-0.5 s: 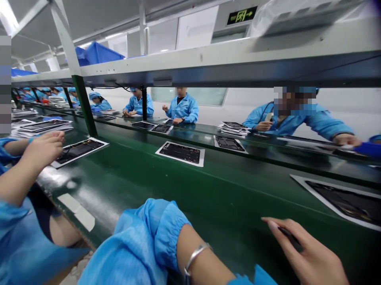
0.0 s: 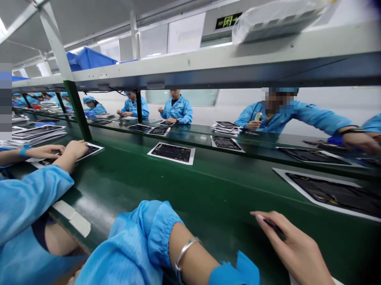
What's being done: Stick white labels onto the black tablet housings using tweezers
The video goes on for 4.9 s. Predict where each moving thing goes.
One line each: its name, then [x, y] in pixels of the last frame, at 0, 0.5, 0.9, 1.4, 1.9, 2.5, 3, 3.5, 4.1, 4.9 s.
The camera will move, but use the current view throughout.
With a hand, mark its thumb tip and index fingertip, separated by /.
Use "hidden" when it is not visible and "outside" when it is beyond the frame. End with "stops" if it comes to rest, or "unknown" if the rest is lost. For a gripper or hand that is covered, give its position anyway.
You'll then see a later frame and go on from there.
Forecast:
black tweezers: [274, 227] [264, 215] [261, 209] hidden hidden hidden outside hidden hidden outside
black tablet housing on white liner: [335, 193] [335, 193] [335, 193] [320, 183] [306, 181] [239, 171] [227, 204] [207, 259] [207, 254] hidden
right hand: [255, 217]/[252, 217] [255, 211]/[247, 207] [252, 206]/[247, 207] [278, 176]/[283, 172] [261, 176]/[265, 173] [237, 182]/[236, 181] outside unknown

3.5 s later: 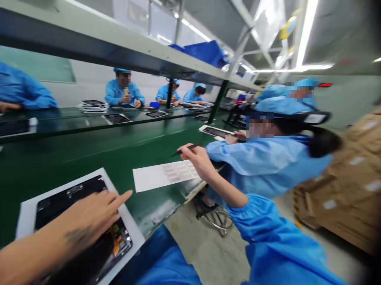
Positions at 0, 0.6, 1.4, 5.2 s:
black tweezers: [186, 150] [178, 168] [174, 165] [105, 163]
black tablet housing on white liner: [80, 234] [86, 228] hidden hidden
left hand: [119, 208]/[131, 197] [155, 187]/[160, 185] [159, 193]/[168, 182] unknown
right hand: [179, 147]/[177, 151] [172, 167]/[172, 172] [166, 164]/[171, 171] [94, 158]/[103, 165]

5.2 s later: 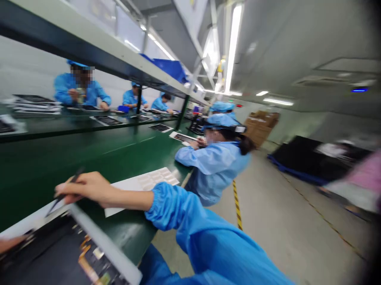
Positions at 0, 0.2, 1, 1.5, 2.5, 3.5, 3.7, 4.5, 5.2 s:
black tweezers: [65, 191] [84, 173] [67, 196] [66, 196] [66, 197] [62, 209] [62, 210] [62, 215] [90, 189]
small white label: hidden [67, 199] [60, 225] [59, 226] [59, 226] [55, 229] [54, 231] [50, 232] [64, 225]
right hand: [46, 187]/[62, 193] [64, 177]/[76, 185] [52, 200]/[74, 207] [51, 201]/[73, 209] [49, 201]/[73, 208] [46, 216]/[55, 223] [46, 219]/[51, 226] [48, 225]/[45, 233] [77, 192]/[85, 197]

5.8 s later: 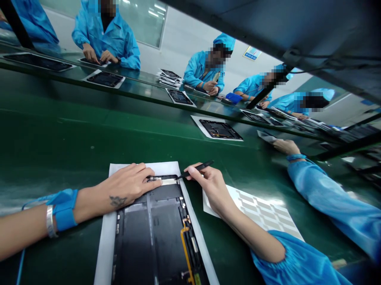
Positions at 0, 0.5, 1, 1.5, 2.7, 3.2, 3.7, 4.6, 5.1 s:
black tweezers: [196, 169] [203, 162] [160, 179] [172, 177] [175, 182] [199, 181] [198, 190] [228, 178] [318, 176]
black tablet housing on white liner: [154, 234] [153, 258] outside [145, 274] [145, 267] outside [97, 93] [129, 110] [129, 110]
black tablet housing on white liner: [219, 129] [219, 129] [219, 129] [219, 129] [219, 129] [219, 129] [219, 129] [188, 120] [153, 217]
small white label: [168, 182] [170, 180] [168, 180] [166, 181] [162, 183] [155, 170] hidden hidden hidden
left hand: [143, 181]/[162, 182] [149, 180]/[171, 181] [143, 180]/[152, 183] [144, 183]/[154, 184] [147, 179]/[153, 183] [129, 160]/[132, 158] [99, 91]/[97, 80] [152, 118]/[157, 123] [118, 276]/[153, 275]
right hand: [187, 167]/[186, 176] [192, 162]/[187, 165] [163, 180]/[161, 184] [177, 178]/[175, 182] [175, 180]/[162, 184] [197, 178]/[186, 179] [198, 182]/[188, 187] [217, 174]/[199, 162] [313, 171]/[275, 161]

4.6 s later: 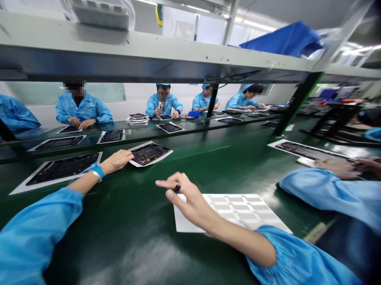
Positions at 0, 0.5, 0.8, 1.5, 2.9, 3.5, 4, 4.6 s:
black tweezers: [177, 188] [221, 164] [242, 196] [240, 197] [152, 187] stops
black tablet housing on white liner: [149, 153] [127, 248] [131, 267] [131, 267] [136, 277] [135, 269] stops
left hand: [126, 159]/[133, 161] outside [203, 283]/[213, 250] [226, 249]/[231, 226] [125, 214]/[135, 212] stops
right hand: [166, 189]/[155, 184] [211, 163]/[203, 163] [233, 195]/[230, 199] [229, 195]/[231, 203] [143, 187]/[151, 195] stops

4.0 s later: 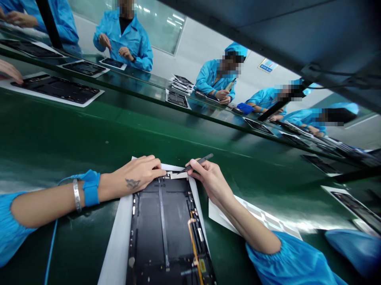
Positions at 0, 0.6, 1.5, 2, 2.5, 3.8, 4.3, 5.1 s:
black tweezers: [197, 163] [197, 163] [188, 172] [188, 174] [188, 177] [198, 199] [207, 170] [205, 170]
left hand: [155, 173]/[164, 176] [155, 172]/[165, 176] [154, 173]/[166, 175] [155, 173]/[167, 175] [154, 173]/[165, 176] [159, 177]/[171, 177] [161, 175]/[173, 177] [162, 175]/[174, 176]
right hand: [191, 159]/[190, 170] [189, 159]/[187, 169] [179, 171]/[175, 173] [179, 173]/[174, 174] [179, 176]/[174, 177] [186, 191]/[180, 187] [200, 166]/[196, 174] [198, 167]/[194, 174]

